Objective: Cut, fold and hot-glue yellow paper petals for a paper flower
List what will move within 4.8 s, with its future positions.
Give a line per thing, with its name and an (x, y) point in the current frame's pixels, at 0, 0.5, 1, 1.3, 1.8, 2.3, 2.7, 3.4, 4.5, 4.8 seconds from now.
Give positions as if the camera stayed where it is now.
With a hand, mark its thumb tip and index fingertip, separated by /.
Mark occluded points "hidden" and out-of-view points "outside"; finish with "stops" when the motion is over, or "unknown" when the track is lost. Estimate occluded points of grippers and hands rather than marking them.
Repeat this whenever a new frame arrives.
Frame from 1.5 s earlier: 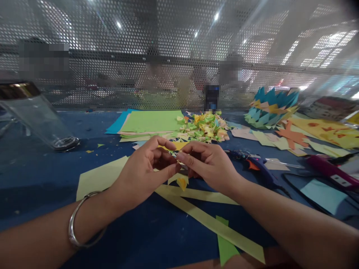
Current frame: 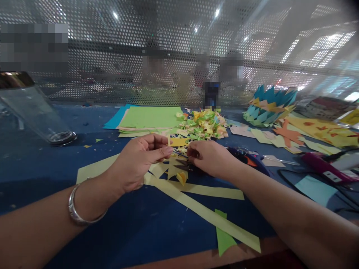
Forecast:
small pale yellow paper strip: (169, 142) (170, 144) (167, 143) (167, 152) (166, 156) (172, 164) (172, 170) (171, 167) (173, 162) (174, 159)
thin blue rolling tool: hidden (188, 154) (183, 146) (180, 155) (181, 155) (183, 160) (185, 161) (184, 160) stops
left hand: (176, 149)/(171, 145) (177, 151)/(173, 146) (175, 149)/(170, 144) (179, 160)/(176, 154) (177, 166)/(175, 157) (177, 150)/(172, 166) (180, 162)/(174, 170) (178, 158)/(176, 168) (179, 155)/(176, 158) (178, 162)/(172, 157)
right hand: (196, 158)/(191, 158) (199, 162)/(195, 160) (194, 156)/(195, 154) (190, 163)/(189, 160) (190, 161)/(189, 159) (190, 163)/(188, 163) (191, 165)/(187, 165) (185, 161)/(189, 166) (186, 160)/(184, 163) (183, 161)/(183, 164)

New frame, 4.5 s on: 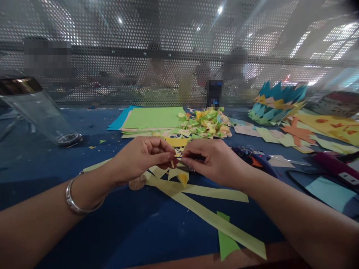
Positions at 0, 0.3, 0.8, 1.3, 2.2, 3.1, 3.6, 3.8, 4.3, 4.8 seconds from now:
small pale yellow paper strip: (173, 162) (174, 159) (175, 159) (174, 156) (164, 141) (169, 150) (169, 149) (175, 155) (176, 154) hidden
thin blue rolling tool: (185, 158) (183, 159) (183, 160) (184, 156) (186, 150) (186, 150) (188, 139) (188, 140) (186, 142) (187, 144)
left hand: (178, 155)/(176, 158) (178, 162)/(172, 157) (176, 163)/(172, 157) (177, 161)/(175, 146) (166, 145)/(157, 130) (172, 148)/(163, 137) (170, 145)/(162, 136) (176, 150)/(167, 141) (177, 153)/(169, 144) (172, 157)/(174, 152)
right hand: (186, 160)/(184, 163) (184, 161)/(184, 164) (184, 163)/(186, 166) (187, 158)/(187, 161) (189, 152)/(192, 157) (189, 153)/(191, 158) (185, 153)/(191, 156) (182, 154)/(185, 153) (181, 155)/(183, 156) (192, 156)/(193, 158)

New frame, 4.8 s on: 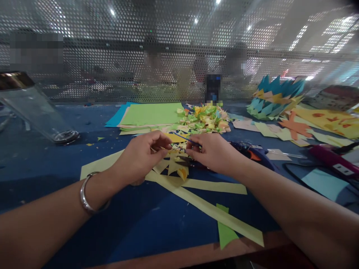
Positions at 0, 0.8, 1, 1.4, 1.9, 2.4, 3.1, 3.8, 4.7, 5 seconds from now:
folded yellow paper flower: (183, 173) (178, 151) (177, 145) (178, 146) (178, 146) (180, 149) (180, 149) (176, 153) (172, 159) (172, 161)
left hand: (171, 152)/(173, 147) (179, 154)/(171, 156) (177, 146)/(174, 147) (178, 150)/(179, 145) (176, 150)/(177, 146) (175, 151)/(178, 149) (176, 150)/(179, 146) (175, 151)/(174, 153) (174, 147)/(173, 145) (174, 148)/(173, 149)
right hand: (191, 152)/(192, 153) (190, 147)/(192, 151) (182, 148)/(186, 153) (180, 146)/(184, 153) (179, 151)/(181, 152) (185, 152)/(182, 152) (187, 151)/(185, 153) (184, 154)/(181, 157) (180, 164)/(172, 158) (181, 165)/(174, 161)

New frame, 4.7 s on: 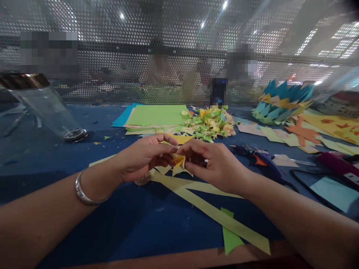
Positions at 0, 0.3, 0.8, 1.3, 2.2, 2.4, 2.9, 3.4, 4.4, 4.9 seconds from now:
folded yellow paper flower: (179, 160) (179, 162) (185, 152) (185, 151) (184, 152) (184, 153) (183, 153) (181, 154) (183, 150) (184, 151)
left hand: (180, 148)/(179, 146) (180, 149)/(179, 150) (176, 156)/(184, 154) (177, 154)/(182, 155) (183, 158)/(179, 153) (184, 157)/(180, 153) (184, 157)/(179, 155) (174, 158)/(176, 157) (177, 154)/(179, 154) (175, 155)/(180, 158)
right hand: (186, 166)/(178, 159) (187, 166)/(180, 163) (193, 157)/(187, 153) (193, 156)/(188, 153) (192, 157)/(186, 154) (191, 157)/(187, 155) (191, 157)/(185, 156) (187, 158)/(184, 157) (192, 154)/(186, 153) (190, 156)/(187, 159)

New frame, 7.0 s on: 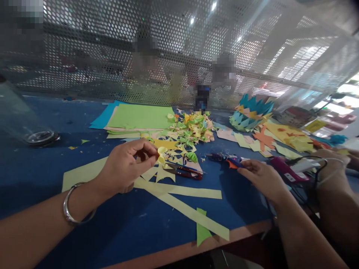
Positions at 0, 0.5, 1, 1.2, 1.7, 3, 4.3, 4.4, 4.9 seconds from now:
folded yellow paper flower: (162, 155) (163, 156) (168, 163) (170, 166) (171, 168) (171, 172) (161, 150) stops
blue hot glue gun: (232, 161) (241, 162) (219, 171) (216, 174) (216, 179) (215, 180) (226, 157) (227, 156) (226, 159)
left hand: (156, 158)/(155, 159) (158, 159)/(157, 161) (163, 166)/(160, 172) (165, 168)/(162, 175) (165, 171)/(164, 177) (164, 173)/(164, 178) (156, 156)/(157, 154) (156, 157)/(157, 155) (153, 155)/(155, 155)
right hand: (238, 170)/(241, 168) (250, 172)/(237, 170) (214, 189)/(218, 196) (210, 191)/(215, 196) (207, 194)/(206, 198) (206, 195)/(208, 203) unknown

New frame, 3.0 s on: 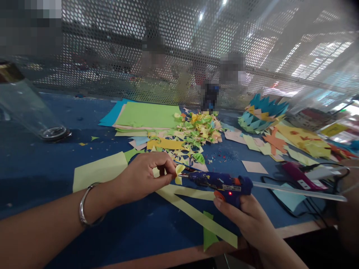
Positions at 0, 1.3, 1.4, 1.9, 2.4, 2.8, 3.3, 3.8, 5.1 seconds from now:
folded yellow paper flower: (179, 173) (171, 151) (171, 152) (169, 151) (169, 148) (167, 146) (172, 162) (174, 167) (175, 163)
blue hot glue gun: (224, 184) (235, 159) (235, 158) (235, 161) stops
left hand: (172, 174)/(172, 179) (165, 157)/(165, 154) (165, 157)/(166, 156) (162, 155)/(163, 155) (162, 152)/(164, 152) (161, 152)/(162, 150) (167, 163)/(169, 161) (167, 168)/(171, 168) (167, 166)/(170, 167)

